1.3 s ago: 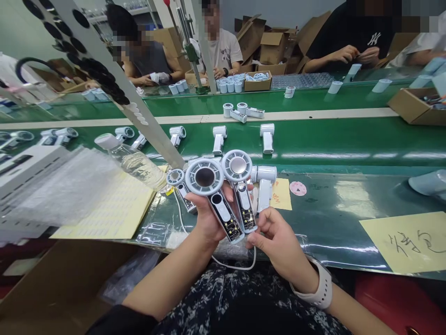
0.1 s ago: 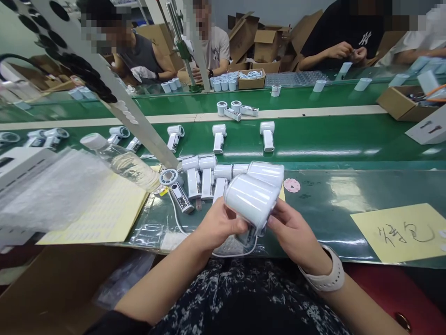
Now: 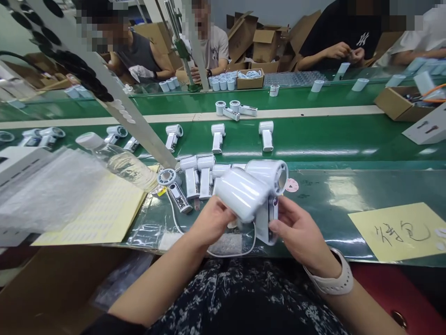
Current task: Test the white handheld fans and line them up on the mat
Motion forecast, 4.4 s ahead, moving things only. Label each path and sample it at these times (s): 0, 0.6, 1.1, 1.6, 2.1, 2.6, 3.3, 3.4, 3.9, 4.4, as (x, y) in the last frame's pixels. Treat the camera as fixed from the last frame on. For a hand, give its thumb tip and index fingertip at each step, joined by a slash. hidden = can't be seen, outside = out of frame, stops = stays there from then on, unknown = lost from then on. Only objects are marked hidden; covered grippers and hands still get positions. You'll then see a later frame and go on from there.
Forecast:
white handheld fan: (240, 197) (231, 193) (234, 192) (231, 191) (240, 195) (241, 196) (253, 202) (252, 203) (243, 201) (256, 205)
white handheld fan: (268, 194) (271, 200) (268, 203) (270, 206) (272, 205) (274, 205) (285, 208) (285, 206) (291, 211) (290, 211)
left hand: (242, 207)/(247, 196) (246, 213)/(245, 195) (242, 214)/(244, 200) (243, 206)/(241, 193) (251, 207)/(246, 196) (252, 207)/(247, 198) (250, 213)/(251, 194) (254, 217)/(253, 196) (240, 199)/(249, 193) (254, 212)/(245, 201)
right hand: (264, 218)/(258, 194) (267, 221)/(261, 197) (267, 218)/(260, 199) (270, 212)/(262, 208) (275, 208)/(265, 209) (276, 209)/(266, 212) (296, 198)/(280, 196) (295, 197)/(280, 200) (300, 199)/(282, 199) (293, 196)/(281, 186)

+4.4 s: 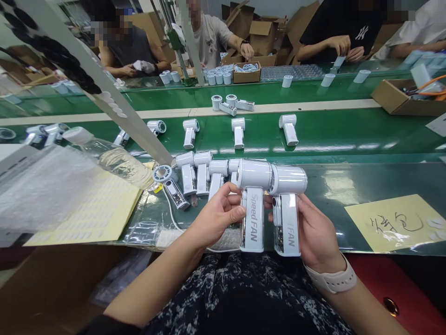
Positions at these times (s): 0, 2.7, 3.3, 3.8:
white handheld fan: (253, 200) (402, 154) (395, 163) (395, 163)
white handheld fan: (288, 205) (432, 144) (413, 155) (413, 155)
white handheld fan: (238, 131) (238, 131) (238, 131) (248, 138)
white handheld fan: (289, 128) (289, 128) (260, 111) (178, 108)
left hand: (252, 208)/(242, 197) (241, 197)/(245, 186) (240, 203)/(245, 189) (246, 196)/(245, 180)
right hand: (290, 191)/(279, 181) (404, 151)/(404, 144) (267, 138)/(272, 134) (267, 147)/(263, 151)

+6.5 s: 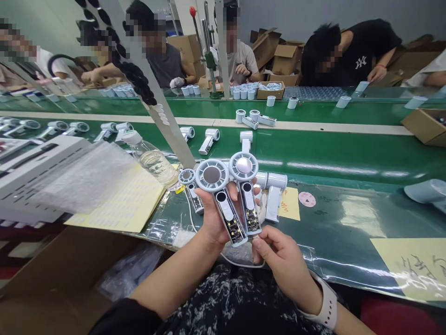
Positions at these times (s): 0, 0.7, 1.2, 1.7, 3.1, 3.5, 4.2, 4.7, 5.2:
white handheld fan: (220, 196) (229, 193) (255, 191) (261, 199) (257, 197) (257, 196) (270, 209) (273, 213) (276, 215)
white handheld fan: (246, 188) (252, 185) (337, 209) (326, 213) (313, 215) (319, 216) (315, 217) (316, 225) (325, 228)
white charging cable: (237, 265) (253, 265) (255, 250) stops
left hand: (200, 188)/(232, 202) (216, 189)/(246, 192) (253, 193)/(263, 201) (273, 226)/(269, 209) (265, 213)/(264, 198) (267, 212)/(264, 197) (265, 207)/(264, 202) (283, 231)/(278, 216) (273, 218)/(274, 205)
right hand: (251, 237)/(256, 256) (271, 232)/(271, 248) (294, 224)/(292, 204) (295, 228)/(287, 213) (292, 227)/(284, 219) (298, 225)/(287, 220) (309, 213)/(289, 212) (310, 217)/(296, 224) (325, 222)/(306, 216)

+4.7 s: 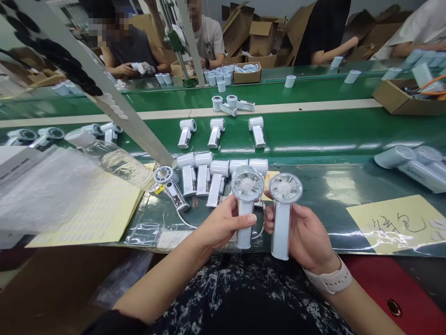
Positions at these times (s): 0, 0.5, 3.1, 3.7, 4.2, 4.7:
white handheld fan: (246, 202) (251, 204) (253, 192) (410, 152) (409, 165) (409, 165)
white handheld fan: (283, 209) (290, 211) (281, 197) outside (434, 159) (434, 159)
white handheld fan: (216, 132) (216, 132) (216, 132) (216, 132) (216, 132) (220, 123)
white handheld fan: (257, 131) (257, 131) (257, 131) (257, 131) (272, 117) (240, 119)
left hand: (259, 218)/(257, 204) (250, 207)/(253, 193) (255, 226)/(247, 160) (183, 222)/(185, 206) (193, 217)/(194, 207) (190, 219)/(191, 210)
right hand: (288, 199)/(274, 209) (300, 202)/(283, 199) (267, 216)/(283, 166) (369, 166)/(388, 152) (273, 139)/(275, 135) (245, 135)/(249, 131)

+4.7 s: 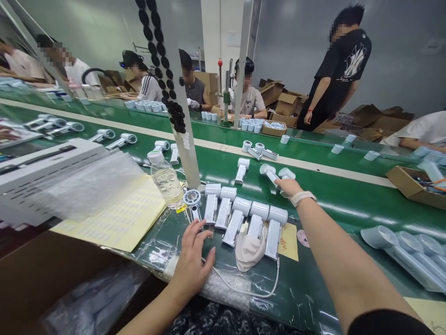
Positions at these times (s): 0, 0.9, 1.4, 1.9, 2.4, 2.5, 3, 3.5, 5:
white handheld fan: (271, 175) (252, 228) (260, 232) (248, 225) (252, 228) (253, 229) (260, 233) (276, 234) (275, 233)
white handheld fan: (286, 176) (277, 229) (289, 233) (275, 223) (279, 225) (280, 226) (288, 227) (341, 252) (324, 257)
white charging cable: (238, 291) (241, 287) (236, 308) (235, 304) (238, 301) (239, 301) (252, 305) (255, 285) (255, 285)
left hand: (209, 246)/(212, 237) (232, 211)/(247, 225) (229, 209)/(251, 224) (221, 206)/(246, 223) (222, 213)/(247, 228) (224, 213)/(247, 229) (226, 219)/(256, 226) (264, 237)/(267, 226) (272, 246)/(267, 232)
right hand: (271, 179)/(275, 176) (280, 260)/(279, 258) (249, 280)/(254, 294) (249, 272)/(250, 290) (254, 270)/(258, 293) (255, 269)/(259, 291) (268, 265)/(263, 284) (296, 260)/(291, 235) (301, 263)/(289, 258)

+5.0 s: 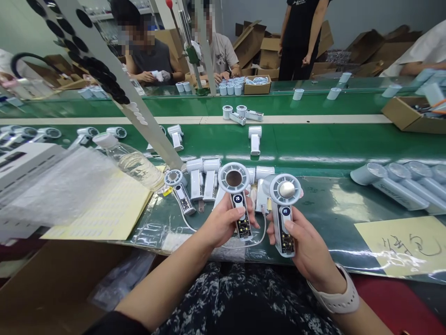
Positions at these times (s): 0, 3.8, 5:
white handheld fan: (237, 195) (239, 207) (255, 210)
white handheld fan: (285, 209) hidden (301, 218)
left hand: (249, 208)/(247, 196) (235, 208)/(244, 197) (253, 211)/(260, 200)

